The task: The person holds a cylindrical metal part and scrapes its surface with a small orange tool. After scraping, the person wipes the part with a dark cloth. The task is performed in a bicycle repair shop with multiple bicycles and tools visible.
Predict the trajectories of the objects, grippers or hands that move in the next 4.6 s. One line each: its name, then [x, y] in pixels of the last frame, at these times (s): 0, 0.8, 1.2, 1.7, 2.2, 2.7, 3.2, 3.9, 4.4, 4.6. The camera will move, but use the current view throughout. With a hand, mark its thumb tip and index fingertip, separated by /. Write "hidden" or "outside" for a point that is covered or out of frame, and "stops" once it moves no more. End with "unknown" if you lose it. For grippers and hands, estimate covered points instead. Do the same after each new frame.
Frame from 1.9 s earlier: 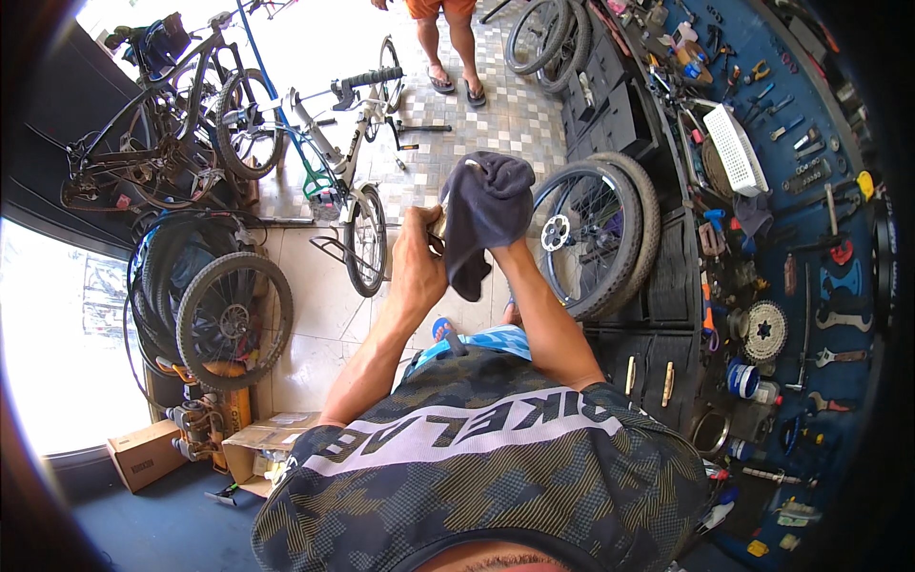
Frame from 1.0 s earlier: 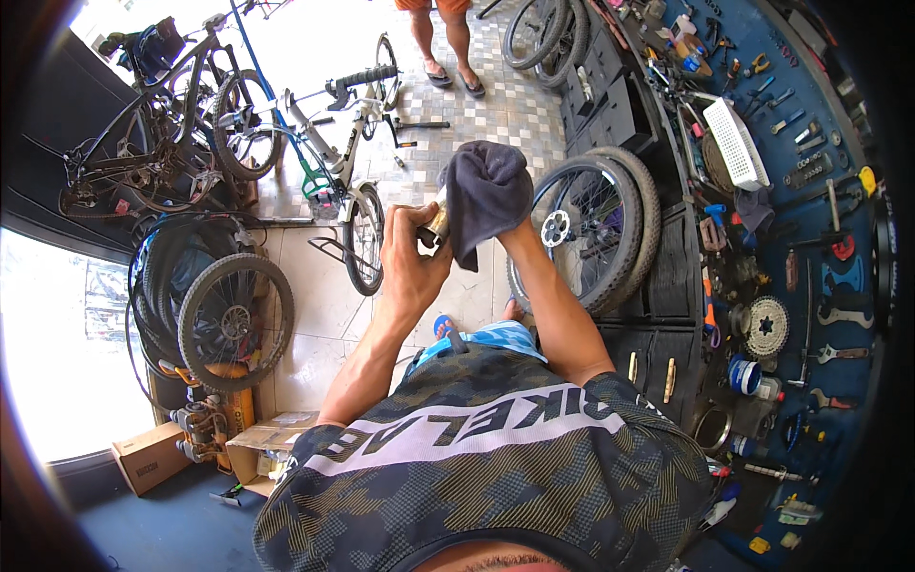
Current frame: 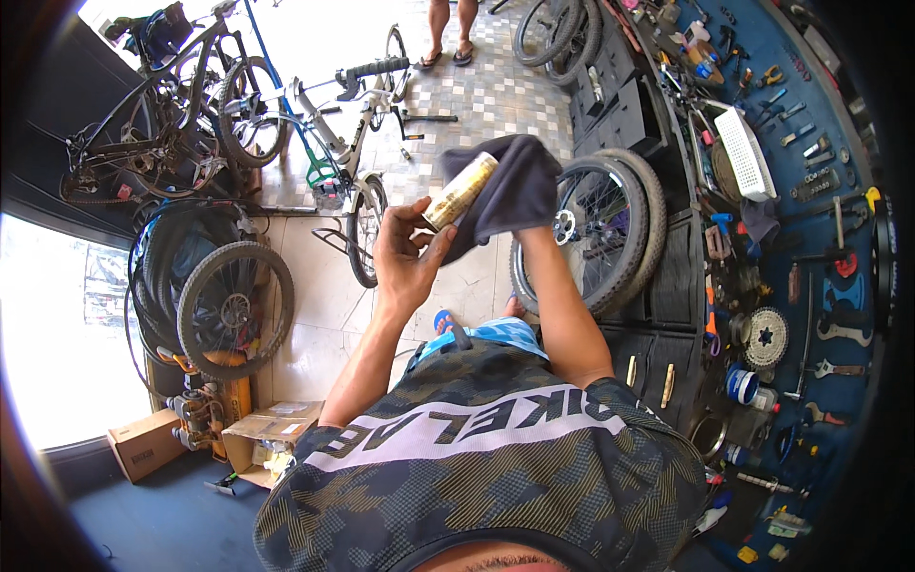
slotted metal tube: [460, 190] [458, 187] [463, 187] [462, 170] [493, 162] [466, 170] [467, 179] [470, 181] [467, 200] [468, 208]
dark gray cloth: [509, 189] [507, 195] [498, 205] [501, 214] [493, 204] [477, 207] [469, 224] [485, 235] [517, 247] [531, 245]
left hand: [449, 231]/[424, 208] [449, 229]/[426, 207] [440, 226]/[437, 195] [457, 230]/[447, 210] [417, 189]/[408, 180] [438, 187]/[403, 168] [455, 130]/[447, 158] [404, 140]/[435, 153] [462, 218]/[443, 177] [462, 219]/[435, 192]
right hand: [498, 173]/[501, 144] [483, 155]/[492, 146] [460, 189]/[461, 170] [459, 211]/[469, 179] [457, 194]/[491, 159] [450, 198]/[481, 161] [443, 220]/[469, 180] [459, 214]/[486, 178] [490, 226]/[486, 190] [507, 234]/[515, 190]

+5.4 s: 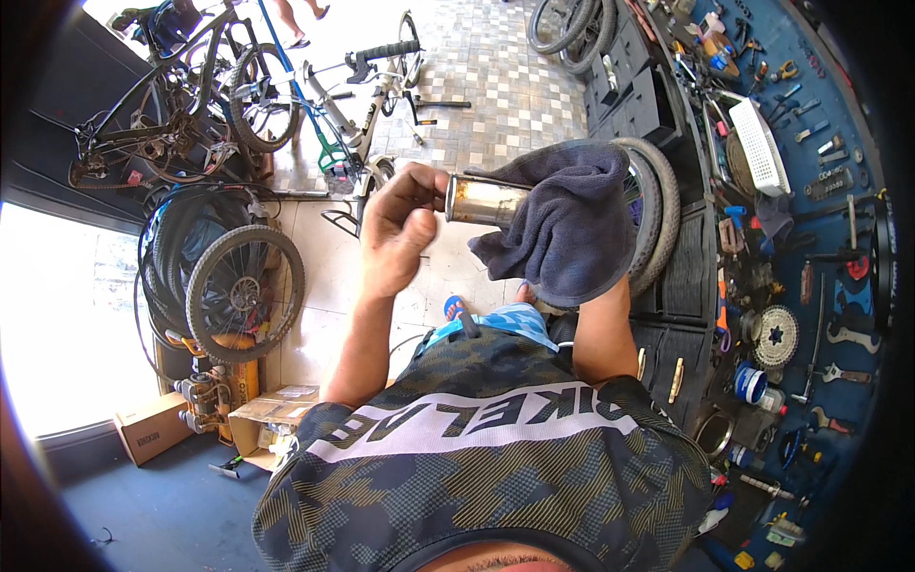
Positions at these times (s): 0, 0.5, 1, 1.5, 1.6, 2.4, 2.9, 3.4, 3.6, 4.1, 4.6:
slotted metal tube: [490, 202] [478, 229] [480, 230] [485, 222] [496, 214] [491, 194] [490, 199] [494, 221] [491, 217] [488, 207] [483, 215]
dark gray cloth: [563, 225] [555, 230] [558, 234] [556, 227] [552, 229] [521, 247] [524, 244] [525, 207] [532, 208] [564, 215] [563, 222]
left hand: [437, 215]/[444, 182] [448, 221]/[467, 193] [440, 219]/[465, 193] [442, 209]/[471, 180] [428, 190]/[450, 154] [508, 224]/[473, 171] [506, 226]/[474, 176] [503, 240]/[483, 192] [503, 239]/[481, 191] [444, 260]/[435, 202] [427, 229]/[428, 213]
right hand: [531, 222]/[537, 194] [518, 236]/[522, 191] [523, 248]/[525, 202] [519, 238]/[528, 196] [522, 221]/[529, 196] [451, 270]/[454, 216] [475, 274]/[466, 205] [463, 252]/[459, 195] [469, 235]/[468, 192] [508, 230]/[516, 219] [512, 236]/[510, 217]

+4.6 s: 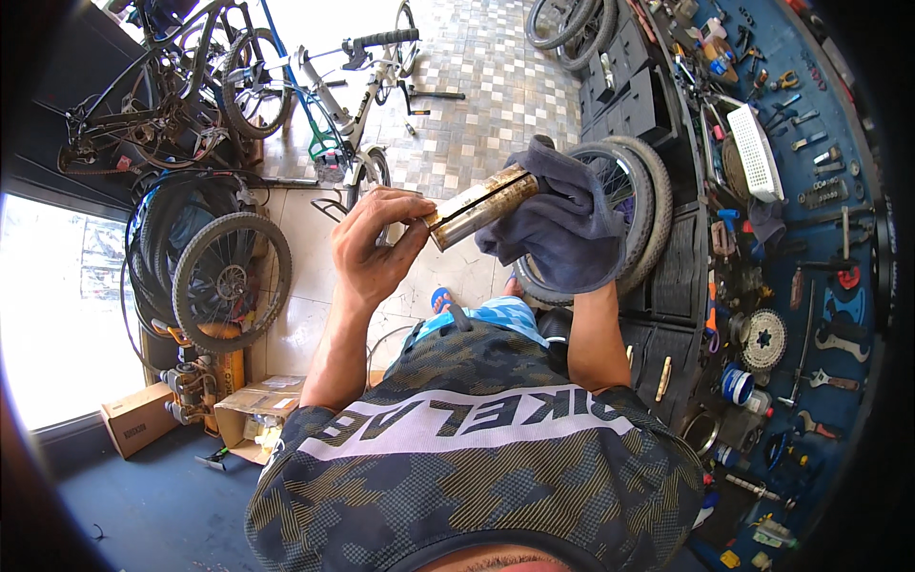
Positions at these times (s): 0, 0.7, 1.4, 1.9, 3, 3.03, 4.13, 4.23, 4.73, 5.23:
slotted metal tube: [480, 207] [466, 220] [461, 202] [463, 204] [464, 217] [462, 217] [475, 200] [485, 193] [468, 158] [501, 161]
dark gray cloth: [562, 217] [548, 247] [536, 245] [538, 245] [539, 257] [538, 256] [525, 198] [533, 194] [555, 180] [515, 190]
left hand: [421, 220]/[424, 204] [408, 222]/[402, 230] [402, 181]/[433, 173] [439, 200]/[445, 179] [438, 231]/[437, 191] [438, 230]/[436, 191] [475, 221]/[455, 176] [466, 216]/[460, 194] [456, 198]/[433, 173] [469, 223]/[477, 167]
right hand: [509, 230]/[508, 211] [508, 234]/[513, 200] [492, 256]/[530, 226] [505, 245]/[533, 229] [512, 253]/[535, 238] [509, 255]/[533, 238] [492, 179]/[493, 153] [515, 173]/[504, 145] [520, 196]/[507, 151] [493, 154]/[528, 118]

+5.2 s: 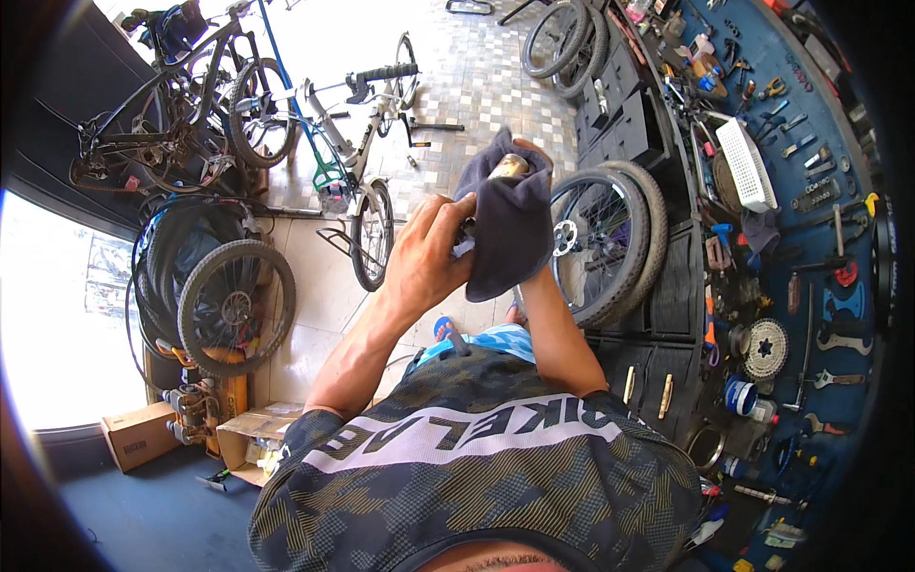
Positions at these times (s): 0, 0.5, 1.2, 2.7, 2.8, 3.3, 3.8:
slotted metal tube: [495, 190] [477, 209] [467, 202] [410, 189] [405, 185] [393, 179] [383, 172]
dark gray cloth: [509, 217] [530, 204] [501, 253] [528, 225] [529, 227] [515, 243] [520, 224]
left hand: [466, 250]/[471, 197] [475, 235]/[464, 196] [475, 232]/[464, 179] [396, 181]/[399, 155] [387, 175]/[397, 156] [364, 150]/[383, 158] [352, 138]/[366, 147]
right hand: [487, 184]/[519, 149] [493, 193]/[511, 168] [478, 233]/[477, 205] [540, 206]/[514, 195] [537, 209]/[512, 199] [512, 224]/[500, 211] [556, 226]/[528, 197]

